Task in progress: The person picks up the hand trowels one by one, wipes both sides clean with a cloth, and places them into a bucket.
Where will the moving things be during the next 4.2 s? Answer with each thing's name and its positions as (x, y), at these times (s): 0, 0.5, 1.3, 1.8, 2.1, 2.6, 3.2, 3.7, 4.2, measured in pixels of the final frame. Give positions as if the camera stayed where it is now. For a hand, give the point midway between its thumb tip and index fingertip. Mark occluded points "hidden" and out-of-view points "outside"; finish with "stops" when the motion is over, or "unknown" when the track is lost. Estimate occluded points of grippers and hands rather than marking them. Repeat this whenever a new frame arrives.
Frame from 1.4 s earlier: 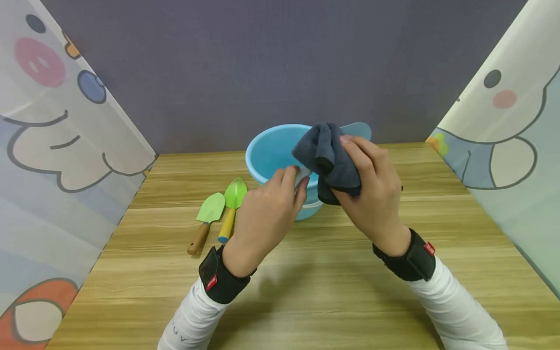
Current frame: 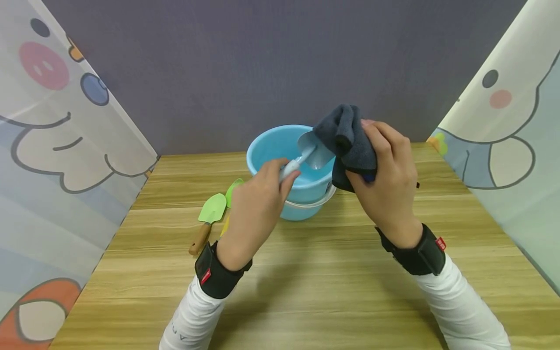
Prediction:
dark gray-blue cloth: (348, 144) (353, 144) (337, 161) (313, 176) (313, 177) (322, 174) (337, 167) (351, 156) (364, 146)
light blue trowel: (309, 153) (292, 145) (289, 144) (301, 134) (328, 141) (341, 142) (312, 178) (322, 172) (324, 169)
left hand: (290, 169) (275, 162) (274, 158) (280, 164) (291, 179) (301, 185) (308, 182) stops
right hand: (361, 136) (365, 140) (349, 157) (321, 174) (321, 175) (331, 171) (350, 162) (362, 153) (376, 141)

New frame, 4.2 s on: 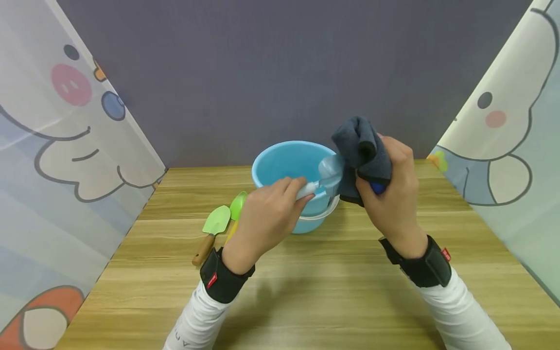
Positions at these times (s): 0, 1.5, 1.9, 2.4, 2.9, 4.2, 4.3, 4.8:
dark gray-blue cloth: (361, 157) (376, 151) (348, 175) (315, 191) (319, 188) (329, 180) (329, 180) (335, 176)
light blue trowel: (324, 178) (287, 147) (294, 153) (329, 155) (335, 155) (351, 151) (350, 151) (358, 148)
left hand: (308, 190) (276, 164) (283, 168) (303, 189) (311, 196) (315, 192) stops
right hand: (372, 152) (385, 148) (360, 172) (325, 188) (329, 184) (340, 174) (341, 173) (348, 168)

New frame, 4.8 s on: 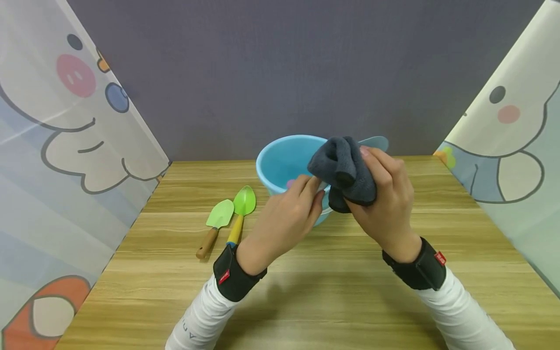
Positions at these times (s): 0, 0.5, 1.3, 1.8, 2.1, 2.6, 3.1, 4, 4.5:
dark gray-blue cloth: (344, 171) (352, 165) (364, 149) (368, 144) (372, 142) (370, 142) (364, 146) (352, 153) (352, 153)
light blue trowel: (367, 143) (327, 182) (320, 165) (292, 148) (293, 167) hidden hidden hidden hidden
left hand: (323, 187) (326, 185) (305, 181) (277, 164) (276, 170) (294, 179) (284, 163) (237, 229) (240, 238)
right hand: (358, 163) (365, 158) (379, 145) (383, 140) (387, 138) (386, 139) (377, 141) (365, 150) (364, 150)

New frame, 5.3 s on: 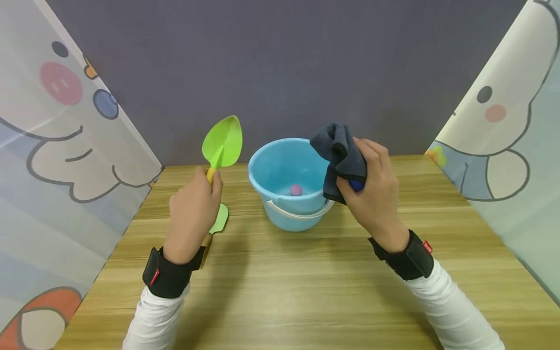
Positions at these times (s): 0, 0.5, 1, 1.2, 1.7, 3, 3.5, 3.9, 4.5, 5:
dark gray-blue cloth: (339, 157) (329, 159) (301, 172) (301, 172) (308, 171) (332, 156) (341, 147) (337, 142) (339, 143) (354, 136)
green trowel with yellow handle: (214, 165) (272, 156) (315, 141) (316, 142) (323, 143) (306, 172) (307, 172) (311, 173) (310, 172) (307, 170)
left hand: (207, 180) (265, 170) (291, 195) (292, 193) (301, 190) (296, 193) (293, 193) (299, 192) (299, 192) (295, 185)
right hand: (351, 154) (339, 159) (307, 170) (309, 169) (316, 167) (346, 149) (361, 144) (365, 135) (352, 139) (374, 130)

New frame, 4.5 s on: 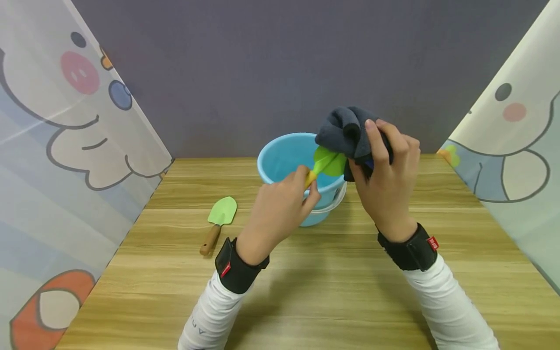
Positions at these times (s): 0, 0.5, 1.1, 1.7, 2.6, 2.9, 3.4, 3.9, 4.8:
dark gray-blue cloth: (350, 137) (366, 130) (389, 125) (370, 143) (321, 167) (326, 164) (336, 159) (344, 155) (363, 142)
green trowel with yellow handle: (320, 166) (317, 164) (304, 155) (295, 150) (328, 131) (334, 128) (311, 181) (321, 177) (328, 177)
left hand: (308, 186) (304, 179) (298, 166) (296, 161) (309, 186) (313, 183) (319, 181) (321, 185) (321, 188)
right hand: (363, 133) (387, 125) (411, 121) (390, 144) (337, 164) (343, 161) (353, 155) (361, 151) (382, 138)

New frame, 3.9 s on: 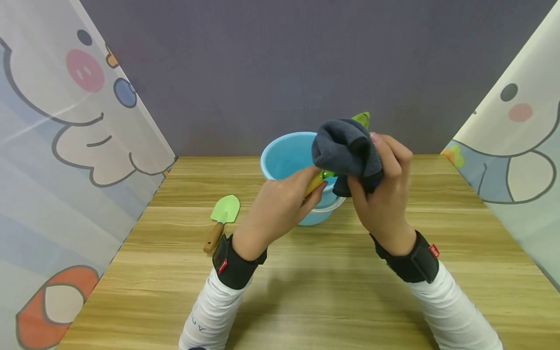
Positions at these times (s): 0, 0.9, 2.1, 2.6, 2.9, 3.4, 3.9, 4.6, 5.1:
dark gray-blue cloth: (347, 153) (367, 139) (389, 125) (385, 126) (380, 127) (371, 129) (368, 131) (359, 136) (357, 137)
green trowel with yellow handle: (325, 174) (331, 175) (313, 163) (302, 161) (302, 180) stops
left hand: (324, 183) (324, 186) (300, 175) (292, 166) (292, 174) (306, 168) (271, 158) (213, 225) (216, 237)
right hand: (365, 149) (386, 136) (403, 125) (403, 124) (397, 124) (387, 125) (382, 128) (373, 129) (371, 131)

